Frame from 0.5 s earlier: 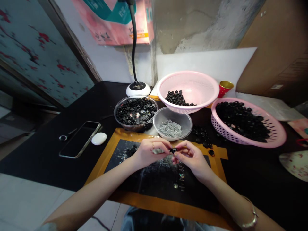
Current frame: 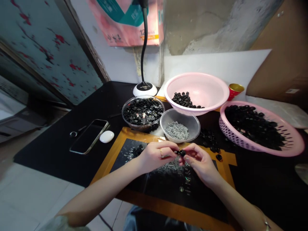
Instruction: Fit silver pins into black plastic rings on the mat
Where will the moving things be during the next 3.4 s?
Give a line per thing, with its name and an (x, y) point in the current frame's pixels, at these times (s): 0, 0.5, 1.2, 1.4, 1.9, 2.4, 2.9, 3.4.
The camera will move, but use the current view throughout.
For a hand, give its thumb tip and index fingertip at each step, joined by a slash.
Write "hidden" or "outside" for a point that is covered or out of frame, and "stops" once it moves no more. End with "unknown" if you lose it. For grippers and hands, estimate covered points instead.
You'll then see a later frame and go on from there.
left hand: (178, 158)/(176, 160) (177, 159)/(175, 161) (178, 159)/(180, 157) (178, 159)/(180, 157) (180, 162)/(184, 160) (178, 156)/(182, 153) (175, 152)/(175, 152) (147, 153)/(147, 144)
right hand: (184, 157)/(184, 152) (183, 157)/(184, 152) (182, 155)/(175, 152) (182, 155)/(175, 153) (185, 154)/(180, 152) (186, 155)/(184, 159) (183, 154)/(179, 154) (177, 157)/(175, 154)

